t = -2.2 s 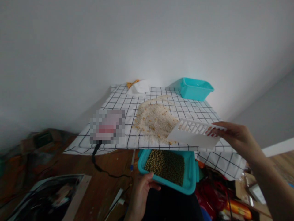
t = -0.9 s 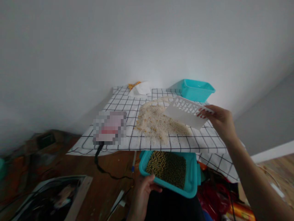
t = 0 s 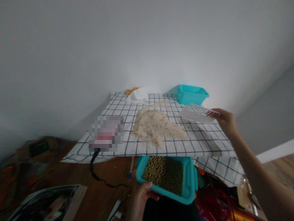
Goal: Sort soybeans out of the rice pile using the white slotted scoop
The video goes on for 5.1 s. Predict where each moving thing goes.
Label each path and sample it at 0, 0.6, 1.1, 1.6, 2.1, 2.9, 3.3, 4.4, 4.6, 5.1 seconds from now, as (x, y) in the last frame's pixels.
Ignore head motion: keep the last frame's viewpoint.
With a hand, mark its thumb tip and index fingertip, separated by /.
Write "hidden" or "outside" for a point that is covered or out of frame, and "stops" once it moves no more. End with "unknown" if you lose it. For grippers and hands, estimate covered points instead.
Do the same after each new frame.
white slotted scoop: (198, 114) (202, 119) (218, 128) (228, 141) (205, 125) (235, 141) (241, 153) (179, 111) (173, 112) (168, 112)
teal container of beans: (166, 177) (197, 174) (211, 178) (210, 175) (205, 178) (204, 178) (204, 178) (167, 178) (161, 178) (161, 177)
left hand: (154, 181)/(152, 184) (183, 173)/(184, 172) (196, 174)/(197, 176) (196, 176)/(198, 179) (190, 180)/(191, 181) (190, 179)/(189, 183) (192, 181)/(192, 186) unknown
right hand: (211, 114)/(209, 114) (215, 116)/(213, 116) (234, 126)/(230, 127) (254, 142)/(246, 140) (222, 121)/(218, 121) (257, 144)/(250, 141) (267, 158)/(259, 155) (186, 107)/(185, 109) (180, 105)/(181, 103) (177, 107)/(175, 107)

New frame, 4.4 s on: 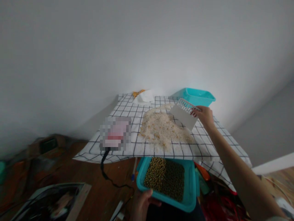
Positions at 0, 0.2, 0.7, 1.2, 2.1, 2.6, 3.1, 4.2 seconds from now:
white slotted scoop: (185, 114) (179, 114) (175, 114) (177, 119) (189, 133) (199, 143) (198, 145) (199, 151)
teal container of beans: (174, 180) (167, 180) stops
right hand: (192, 110)/(191, 111) (186, 108)/(186, 106) (184, 109)/(182, 110) (188, 116)/(185, 118) (205, 132)/(201, 130) (216, 141)/(211, 138) (216, 143)/(210, 140) (218, 149)/(212, 146)

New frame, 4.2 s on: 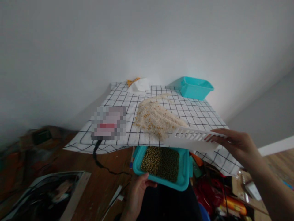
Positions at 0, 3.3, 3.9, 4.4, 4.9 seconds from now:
white slotted scoop: (194, 139) (175, 114) (176, 116) (181, 122) (186, 121)
left hand: (149, 171)/(149, 173) (148, 173)/(143, 168) (148, 173)/(143, 171) (149, 174)/(143, 171) (150, 174)/(142, 165)
right hand: (212, 137)/(207, 135) (190, 113)/(185, 112) (191, 115)/(186, 112) (197, 120)/(193, 118) (201, 121)/(197, 118)

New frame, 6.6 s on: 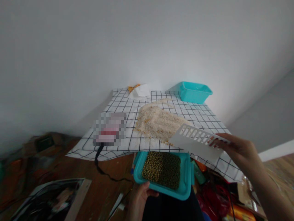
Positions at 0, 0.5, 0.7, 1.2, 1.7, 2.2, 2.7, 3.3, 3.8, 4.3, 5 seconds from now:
white slotted scoop: (198, 142) (196, 144) (196, 146) (199, 143) (197, 142) (187, 140) (187, 141) (184, 146) (159, 153) (141, 136) (166, 124)
right hand: (215, 141)/(210, 139) (213, 143)/(208, 140) (214, 145)/(209, 141) (215, 142)/(211, 139) (213, 140)/(207, 138) (202, 137)/(198, 135) (202, 138)/(196, 135) (201, 141)/(195, 140) (186, 153)/(176, 153) (150, 132)/(148, 130) (176, 120)/(176, 119)

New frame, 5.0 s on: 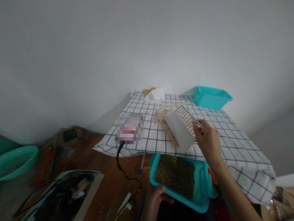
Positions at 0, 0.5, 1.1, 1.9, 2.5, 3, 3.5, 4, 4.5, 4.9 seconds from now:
white slotted scoop: (183, 128) (174, 125) (173, 123) (198, 117) (199, 119) (193, 134) (199, 147) (190, 153) (186, 139) (180, 135)
teal container of beans: (180, 180) (180, 180) (174, 177) (170, 175) stops
pile of rice mixed with soybeans: (172, 123) (178, 125) (182, 126) (182, 126) stops
left hand: (165, 184)/(162, 179) (164, 184)/(160, 183) (161, 181)/(159, 181) (159, 182)/(157, 185) (163, 184)/(158, 178) (161, 185)/(158, 177) (161, 186)/(157, 180) (162, 186)/(157, 178) (162, 186)/(158, 182) (160, 184)/(156, 183)
right hand: (194, 125)/(193, 124) (184, 121)/(182, 120) (181, 120)/(180, 118) (209, 115)/(207, 114) (212, 119)/(209, 117) (209, 130)/(206, 129) (213, 146)/(208, 143) (211, 152)/(204, 151) (204, 142)/(197, 141) (191, 136)/(187, 134)

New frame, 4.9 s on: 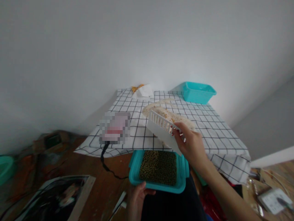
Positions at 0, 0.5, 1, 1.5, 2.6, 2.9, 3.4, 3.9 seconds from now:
white slotted scoop: (164, 130) (166, 134) (172, 134) (173, 128) (184, 117) (176, 115) (193, 122) (180, 121)
teal container of beans: (158, 170) (158, 170) (158, 170) (158, 171) (163, 171) (166, 170) (166, 170) (158, 171)
pile of rice mixed with soybeans: (167, 118) (167, 118) (167, 118) (165, 121) (165, 122) stops
left hand: (148, 180)/(144, 180) (147, 181)/(145, 182) (147, 181)/(145, 182) (147, 181)/(146, 181) (153, 179)/(150, 181) (156, 178)/(154, 180) (157, 179)/(153, 172) (142, 180)/(140, 181)
right hand: (174, 130)/(171, 129) (178, 133)/(174, 132) (187, 137)/(183, 136) (187, 126)/(183, 124) (193, 116)/(191, 115) (187, 114)/(185, 114) (204, 119)/(203, 119) (192, 119)/(191, 118)

